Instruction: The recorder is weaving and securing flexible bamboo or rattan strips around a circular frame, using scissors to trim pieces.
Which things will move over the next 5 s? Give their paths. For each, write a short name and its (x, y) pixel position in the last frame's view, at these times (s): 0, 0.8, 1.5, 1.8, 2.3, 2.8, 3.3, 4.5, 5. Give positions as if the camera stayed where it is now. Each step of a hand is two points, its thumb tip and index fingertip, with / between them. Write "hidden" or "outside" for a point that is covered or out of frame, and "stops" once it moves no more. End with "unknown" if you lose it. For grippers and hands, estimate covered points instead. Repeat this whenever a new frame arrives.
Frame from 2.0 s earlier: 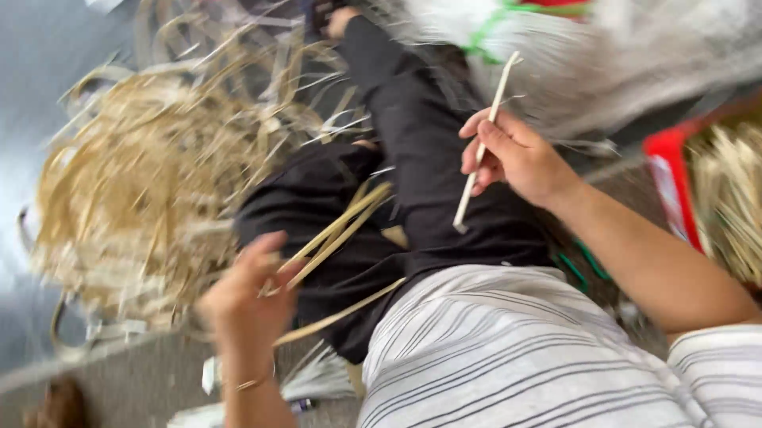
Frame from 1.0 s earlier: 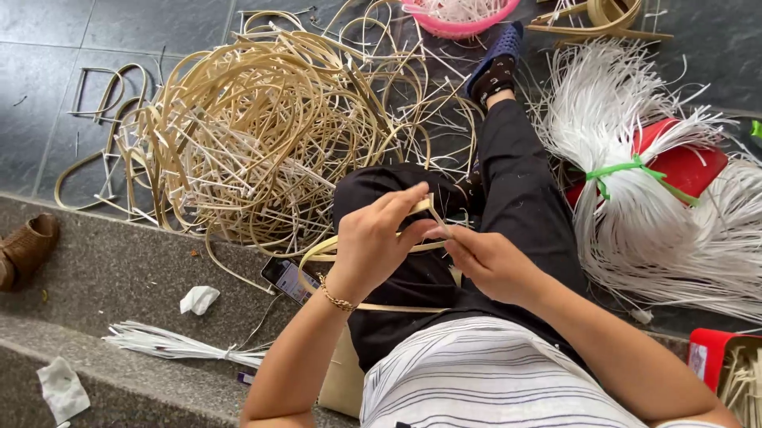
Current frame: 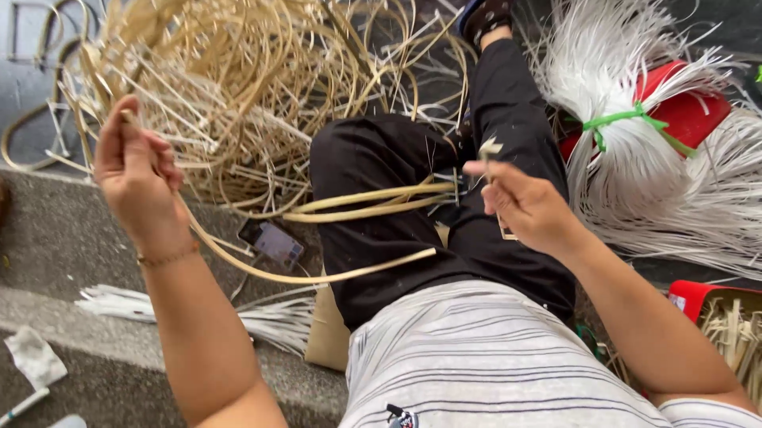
short bamboo stick with bent ends: (494, 194) (437, 225) (441, 235) (442, 236) (445, 234) (438, 221) (442, 231) (439, 231) (441, 243)
long curved bamboo strip: (238, 264) (263, 272) (294, 245) (294, 247) (296, 247) (289, 244) (285, 248) (295, 268) (307, 278)
white plastic binding strip: hidden hidden hidden hidden hidden hidden (585, 168) hidden (433, 182)
left hand: (138, 120)/(144, 102) (193, 136)/(197, 119) (405, 171)/(419, 160) (422, 188)/(434, 179) (438, 189)/(444, 182) (431, 190)/(432, 182) (419, 189)/(421, 183) (423, 193)/(424, 189) (426, 204)/(428, 198)
right hand: (481, 193)/(468, 172) (434, 222)/(431, 222) (434, 230)/(433, 231) (436, 228)/(434, 231) (439, 228)/(434, 231) (439, 223)/(431, 217) (589, 169)/(593, 171) (628, 88)/(626, 100) (531, 141)/(521, 133)

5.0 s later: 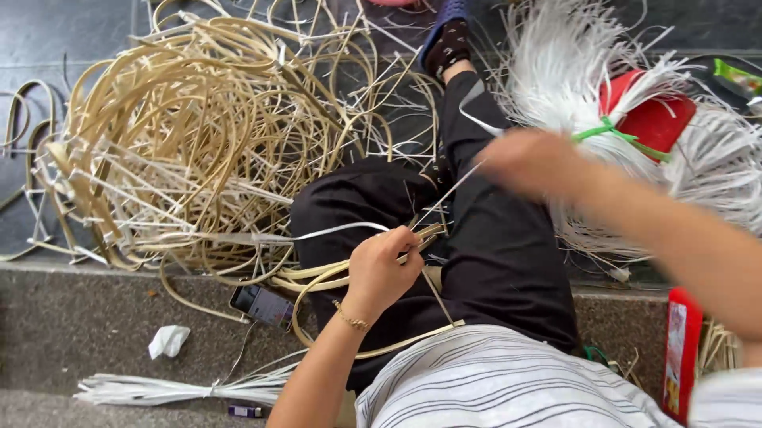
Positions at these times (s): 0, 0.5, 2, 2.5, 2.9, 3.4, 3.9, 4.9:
white plastic binding strip: (417, 222) (458, 201) (429, 173) (430, 173) (422, 183) (440, 184) (401, 157) (409, 199)
left hand: (413, 248)/(414, 242) (414, 247)/(414, 240) (428, 256)/(429, 246) (427, 256)/(429, 242) (433, 251)/(431, 246) (441, 254)/(433, 251) (441, 264)/(437, 255) (418, 263)/(424, 250)

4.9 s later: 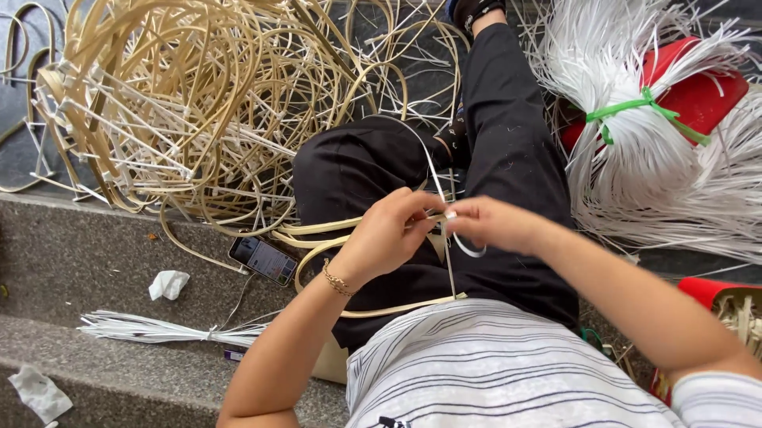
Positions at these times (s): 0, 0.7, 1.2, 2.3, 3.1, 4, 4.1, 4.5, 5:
short bamboo stick with bent ends: (449, 259) (448, 264) (443, 256) (449, 256) (441, 253) (436, 190) (447, 200) (440, 181) (434, 198)
long curved bamboo strip: (299, 282) (294, 280) (322, 312) (302, 285) (294, 285) (307, 346) (304, 341) (296, 321) (289, 297)
white plastic binding strip: (429, 158) (419, 153) (408, 161) (477, 115) (516, 169) (487, 117) (506, 136) (434, 133) (478, 123)
left hand: (433, 226)/(440, 213) (438, 236)/(439, 228) (427, 212)/(429, 209) (432, 222)/(431, 217) (423, 211)/(425, 208) (400, 182)/(403, 192) (389, 177)/(395, 187) (379, 178)/(365, 177) (369, 180)/(357, 174)
right hand: (447, 225)/(452, 240) (427, 241)/(427, 249) (460, 226)/(458, 227) (427, 186)/(434, 190) (423, 188)/(421, 212) (443, 166)/(418, 179) (424, 220)/(404, 221) (430, 219)/(417, 211) (515, 178)/(498, 170)

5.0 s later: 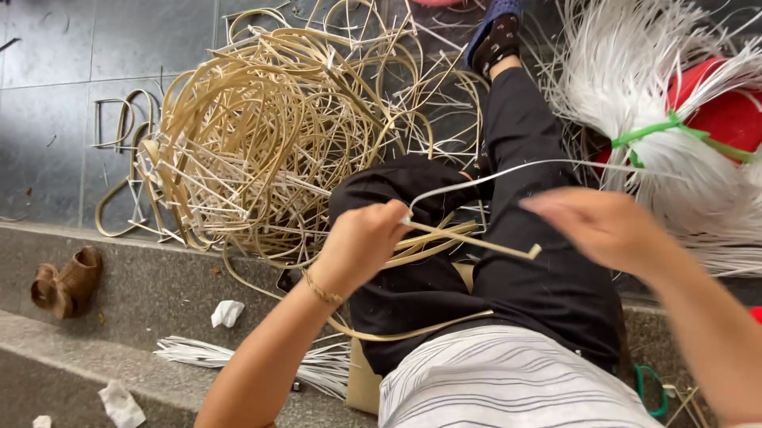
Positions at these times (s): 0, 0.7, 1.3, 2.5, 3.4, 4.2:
short bamboo stick with bent ends: (469, 240) (494, 273) (504, 293) (488, 265) (454, 248) (499, 291)
long curved bamboo strip: (339, 327) (341, 328) (346, 327) (335, 321) (324, 320) (348, 328)
white plastic binding strip: (506, 172) (594, 277) (441, 241) (453, 223) (508, 285) (451, 245)
left hand: (409, 225)/(399, 221) (414, 259)/(409, 255) (432, 283)/(429, 273) (425, 259)/(412, 263) (395, 242)/(382, 243) (438, 280)/(433, 275)
right hand: (553, 221)/(537, 214) (426, 280)/(419, 294) (449, 245)/(444, 258) (458, 238)/(450, 254) (600, 261)/(589, 242) (456, 248)/(451, 261)

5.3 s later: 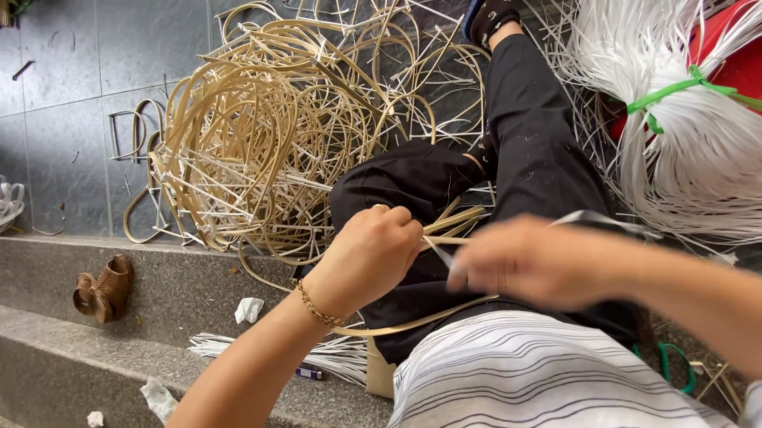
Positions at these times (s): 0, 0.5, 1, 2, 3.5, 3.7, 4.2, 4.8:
short bamboo stick with bent ends: (458, 241) (481, 248) (472, 283) (462, 247) (444, 251) (463, 272) (443, 260) (449, 271)
long curved bamboo strip: (339, 331) (331, 330) (386, 328) (340, 333) (344, 336) (350, 336) (355, 336) (357, 336)
white plastic binding strip: (452, 265) (452, 292) (521, 236) (455, 314) (456, 271) (451, 246) (465, 213) (583, 256)
left hand: (425, 250)/(410, 251) (426, 248)/(417, 248) (441, 294)/(423, 290) (424, 247)/(408, 255) (429, 253)/(407, 260) (440, 268)/(425, 272) (437, 268)/(423, 269) (443, 272)/(439, 268)
right hand: (458, 268)/(451, 278) (463, 300)/(454, 308) (460, 253)/(466, 265) (473, 313)/(458, 319) (464, 272)/(459, 278) (455, 265)/(453, 274) (468, 240)/(462, 254) (463, 280)/(457, 289)

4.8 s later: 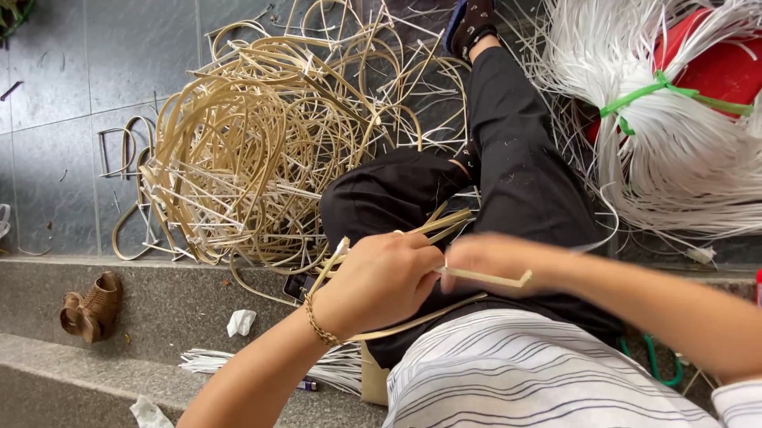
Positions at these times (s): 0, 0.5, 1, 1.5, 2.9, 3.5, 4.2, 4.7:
short bamboo stick with bent ends: (441, 270) (427, 265) (412, 248) (414, 264) (399, 266) (381, 254) stops
long curved bamboo strip: (351, 338) (354, 339) (342, 337) (330, 335) (295, 303) (290, 303) stops
white plastic binding strip: (571, 250) (457, 219) (447, 308) (601, 254) (551, 295) (443, 295) (461, 268) (451, 306)
left hand: (435, 271)/(430, 267) (436, 272)/(421, 272) (424, 258)/(414, 259) (430, 278)/(427, 269) (433, 278)/(423, 279) (427, 270)/(414, 273) (437, 280)/(420, 276) (433, 269)/(425, 269)
right hand: (456, 279)/(451, 288) (462, 243)/(459, 248) (464, 307)/(448, 308) (461, 290)/(457, 298) (450, 283)/(449, 296) (459, 295)/(450, 303) (467, 262)/(466, 272) (463, 308)/(454, 315)

